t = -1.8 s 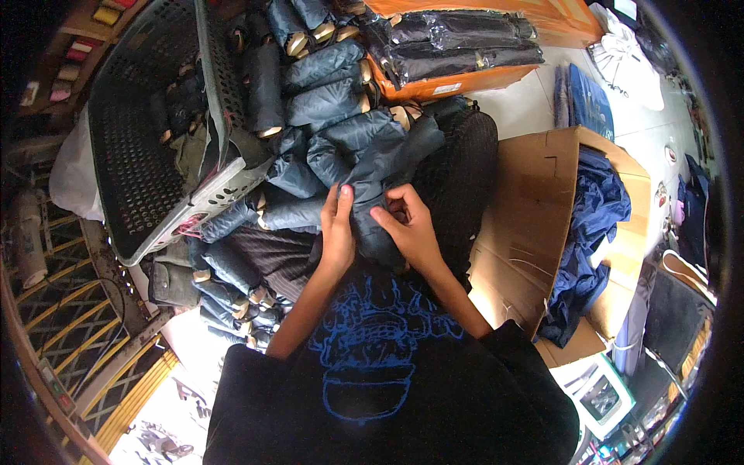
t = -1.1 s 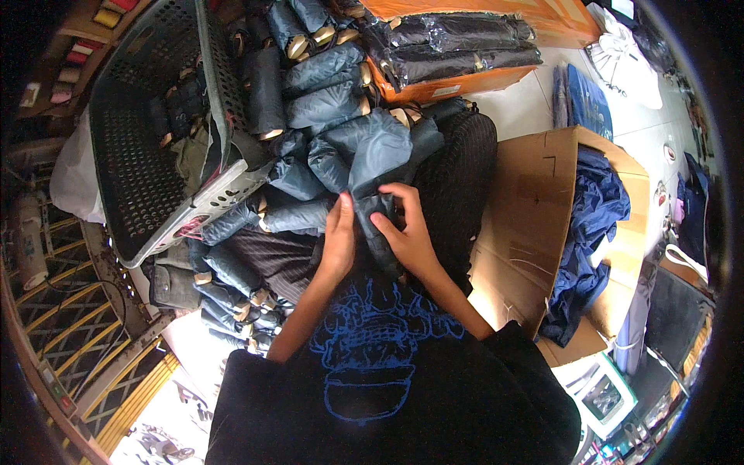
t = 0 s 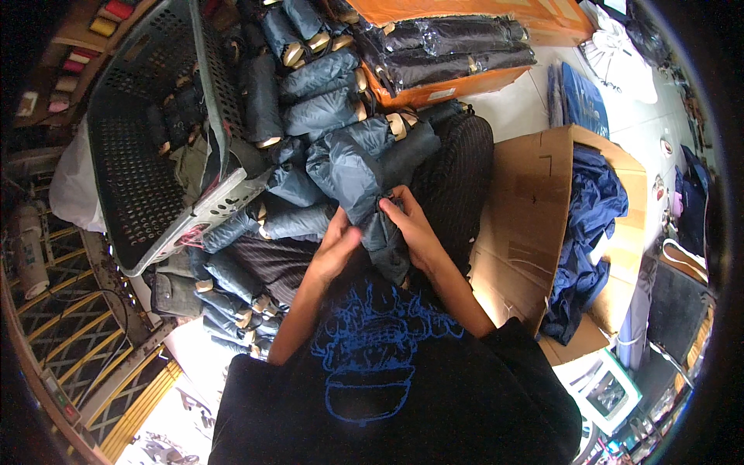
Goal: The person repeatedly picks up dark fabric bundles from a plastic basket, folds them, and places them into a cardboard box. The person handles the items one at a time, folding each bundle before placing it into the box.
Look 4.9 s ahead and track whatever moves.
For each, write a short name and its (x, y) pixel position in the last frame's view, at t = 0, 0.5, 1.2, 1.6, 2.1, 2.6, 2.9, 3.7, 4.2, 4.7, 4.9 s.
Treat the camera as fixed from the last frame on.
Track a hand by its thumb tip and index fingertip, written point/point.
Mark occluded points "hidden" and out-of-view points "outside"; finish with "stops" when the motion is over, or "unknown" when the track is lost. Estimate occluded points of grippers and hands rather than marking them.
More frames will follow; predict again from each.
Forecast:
dark blue folded umbrella: (385, 242) (389, 244) (386, 212) (386, 230) (383, 227) (385, 216) (382, 217) (381, 222) (370, 227) stops
blue-gray fabric umbrella sleeve: (353, 177) (344, 191) (390, 262) (322, 145) (350, 139) (346, 169) (330, 165) (339, 157) (326, 166) stops
left hand: (354, 229)/(361, 194) (348, 221)/(361, 188) (392, 245)/(386, 225) (357, 210)/(349, 193) (349, 190)/(348, 181) (344, 205)/(344, 205) (363, 211)/(358, 209) (375, 217)/(376, 209) (363, 204)/(327, 181) (335, 204)/(338, 188) (344, 207)/(344, 192)
right hand: (382, 200)/(380, 202) (380, 201)/(373, 197) (396, 190)/(389, 197) (380, 224)/(385, 188) (382, 239)/(382, 198) (375, 221)/(388, 189) (376, 219)/(385, 186) (375, 218)/(382, 187) (377, 211)/(373, 183) (371, 212)/(366, 187) (374, 213)/(375, 185)

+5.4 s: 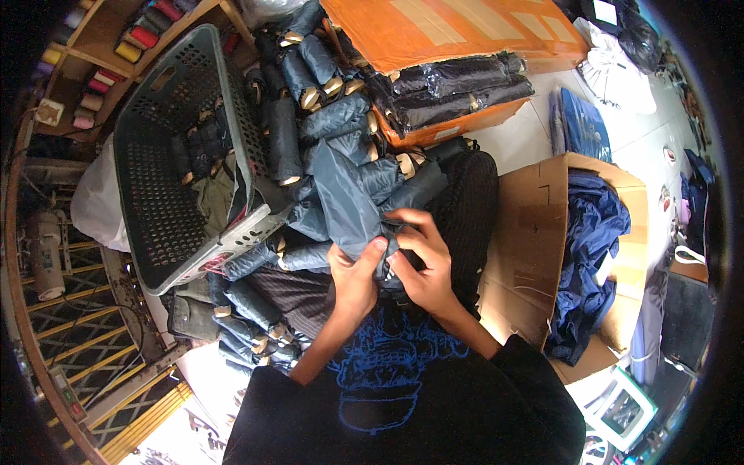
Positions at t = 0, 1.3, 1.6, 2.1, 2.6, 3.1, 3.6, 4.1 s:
dark blue folded umbrella: (388, 258) (389, 270) (382, 264) (384, 261) (388, 270) (389, 269) (371, 263) (378, 258)
blue-gray fabric umbrella sleeve: (345, 200) (348, 204) (337, 194) (342, 193) (336, 199) (335, 201) (310, 198) (327, 203)
left hand: (378, 241)/(367, 225) (386, 248)/(385, 224) (384, 248)/(376, 208) (384, 247)/(387, 214) (395, 258)/(383, 205) (396, 277)/(387, 214) (367, 233)/(360, 209) (392, 251)/(389, 225)
right hand: (390, 251)/(391, 237) (396, 252)/(389, 225) (392, 262)/(393, 220) (397, 265)/(405, 236) (407, 259)/(399, 232) (402, 260)/(408, 216) (382, 258)/(367, 227) (377, 272)/(376, 224)

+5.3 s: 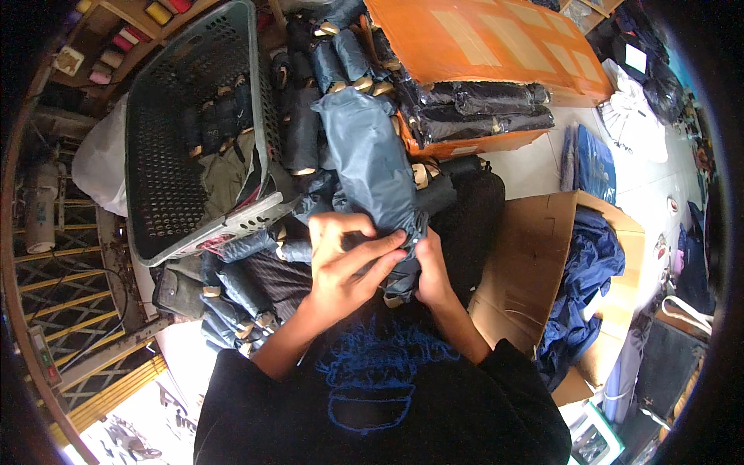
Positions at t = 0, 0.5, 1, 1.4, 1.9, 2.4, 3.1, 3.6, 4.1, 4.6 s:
dark blue folded umbrella: (399, 246) (397, 240) (390, 233) (372, 237) (366, 240) (357, 255) (357, 250) (365, 230) (351, 212) (283, 241)
blue-gray fabric umbrella sleeve: (370, 163) (376, 155) (364, 167) (335, 173) (309, 195) (306, 206) (322, 212) (344, 204) (341, 193) (274, 233)
left hand: (392, 253)/(393, 238) (380, 233)/(384, 222) (384, 253)/(343, 208) (395, 228)/(387, 197) (366, 230)/(375, 205) (359, 260)/(374, 230) (391, 278)/(399, 246) (411, 264)/(408, 235) (387, 240)/(379, 201) (278, 270)/(292, 243)
right hand: (411, 240)/(392, 227) (404, 227)/(389, 222) (394, 229)/(390, 220) (379, 247)/(369, 233) (369, 256)/(366, 253) (376, 269)/(358, 256) (375, 270)/(361, 234) (385, 255)/(375, 234) (386, 254)/(377, 256) (310, 260)/(305, 250)

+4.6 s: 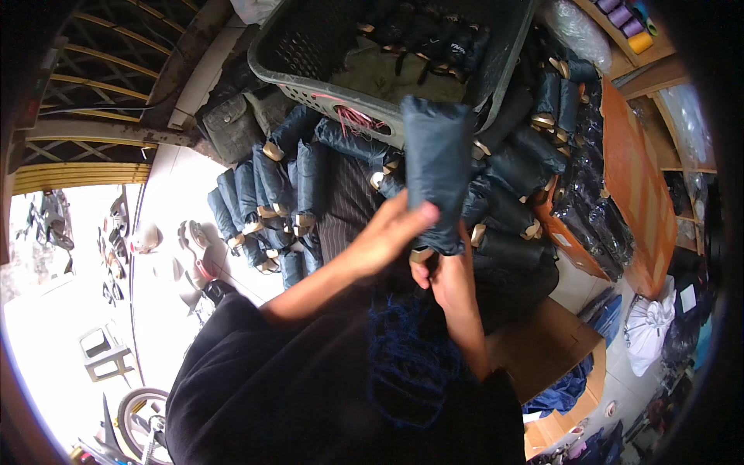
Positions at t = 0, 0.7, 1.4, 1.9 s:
dark blue folded umbrella: (437, 186) (376, 187) (299, 180) (281, 131)
blue-gray fabric umbrella sleeve: (437, 172) (371, 176) (299, 174) (286, 126)
left hand: (437, 213)/(445, 195) (387, 185)/(379, 170) (324, 189)/(303, 163) (292, 152)/(267, 128)
right hand: (440, 221)/(433, 205) (389, 238)/(382, 234) (383, 249)/(404, 213) (554, 401)/(561, 400)

